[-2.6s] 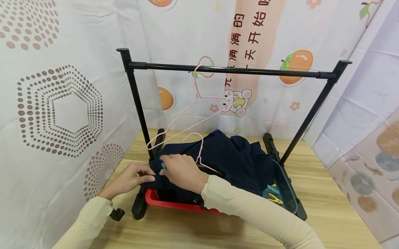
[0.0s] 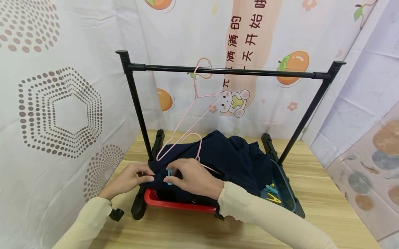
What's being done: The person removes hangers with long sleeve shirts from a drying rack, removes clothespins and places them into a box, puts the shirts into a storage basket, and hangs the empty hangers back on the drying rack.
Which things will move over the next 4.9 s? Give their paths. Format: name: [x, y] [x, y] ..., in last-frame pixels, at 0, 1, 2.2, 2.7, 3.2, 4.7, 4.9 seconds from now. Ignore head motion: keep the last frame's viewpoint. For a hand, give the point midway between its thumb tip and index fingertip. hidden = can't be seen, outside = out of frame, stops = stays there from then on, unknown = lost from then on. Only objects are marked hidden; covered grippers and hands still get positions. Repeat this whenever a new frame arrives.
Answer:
teal clothespin: [170, 176] [181, 177] [199, 174] [207, 173] [217, 171] [244, 165] [247, 166]
navy long sleeve shirt: [219, 160] [219, 159] [217, 155] [214, 155] [212, 161] [213, 166] [213, 166]
right hand: [163, 177] [175, 177] [194, 175] [203, 172] [215, 170] [247, 163] [250, 163]

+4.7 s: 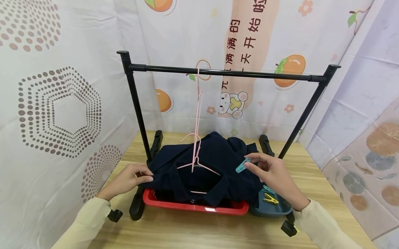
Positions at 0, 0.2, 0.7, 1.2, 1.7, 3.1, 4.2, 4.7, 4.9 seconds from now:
teal clothespin: [243, 165] [246, 166] [255, 168] [258, 175] [262, 182] [266, 188] hidden hidden hidden
pink wire hanger: [196, 165] [196, 165] [196, 165] [196, 165] [196, 165] [196, 165] [196, 165] [198, 158] [201, 153]
left hand: [150, 180] [150, 180] [150, 179] [150, 179] [150, 180] [150, 180] [149, 180] [151, 176] [156, 173]
right hand: [246, 163] [249, 163] [257, 166] [260, 173] [263, 179] [265, 189] [250, 186] [252, 187] [256, 180]

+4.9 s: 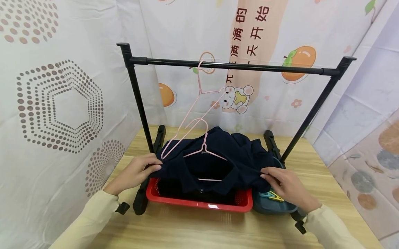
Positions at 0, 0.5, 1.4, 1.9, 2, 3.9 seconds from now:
pink wire hanger: [204, 154] [213, 149] [200, 159] [196, 160] [196, 159] [192, 156]
left hand: [158, 170] [169, 165] [185, 161] [179, 161] [177, 160] [172, 161]
right hand: [261, 179] [272, 175] [257, 182] [262, 177] [264, 175] [246, 171]

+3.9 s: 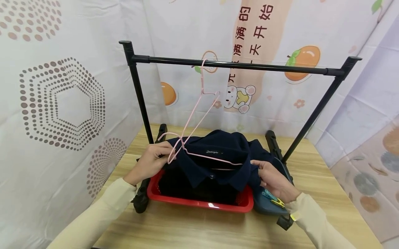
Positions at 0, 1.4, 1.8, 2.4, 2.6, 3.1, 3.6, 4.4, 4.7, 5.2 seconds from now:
right hand: [248, 172] [253, 165] [246, 166] [245, 171] [251, 164] [247, 167] [251, 166] [235, 173] [237, 172] [240, 169]

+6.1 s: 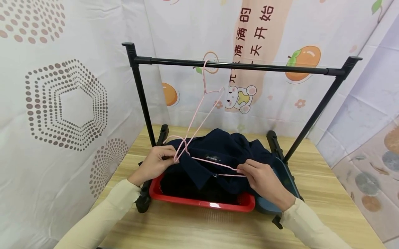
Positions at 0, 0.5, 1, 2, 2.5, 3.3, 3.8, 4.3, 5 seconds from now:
pink wire hanger: [195, 158] [200, 158] [205, 156] [212, 154] [218, 153] [227, 152] [236, 151] [239, 150] [242, 146]
left hand: [176, 163] [171, 165] [172, 165] [170, 161] [168, 161] [167, 162] [165, 166] [165, 168] [164, 170]
right hand: [238, 173] [245, 171] [254, 171] [262, 170] [268, 169] [278, 171] [284, 172] [287, 170] [294, 167]

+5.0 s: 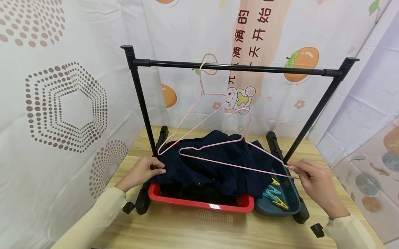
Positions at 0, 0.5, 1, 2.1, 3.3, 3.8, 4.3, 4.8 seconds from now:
pink wire hanger: [241, 147] [243, 142] [242, 143] [251, 141] [298, 109] [302, 107] [298, 111] [300, 110]
left hand: [163, 171] [160, 172] [149, 180] [149, 185] [148, 185] [148, 186] [148, 186] [150, 180]
right hand: [292, 167] [289, 168] [288, 169] [299, 167] [344, 145] [346, 145] [339, 148] [326, 158]

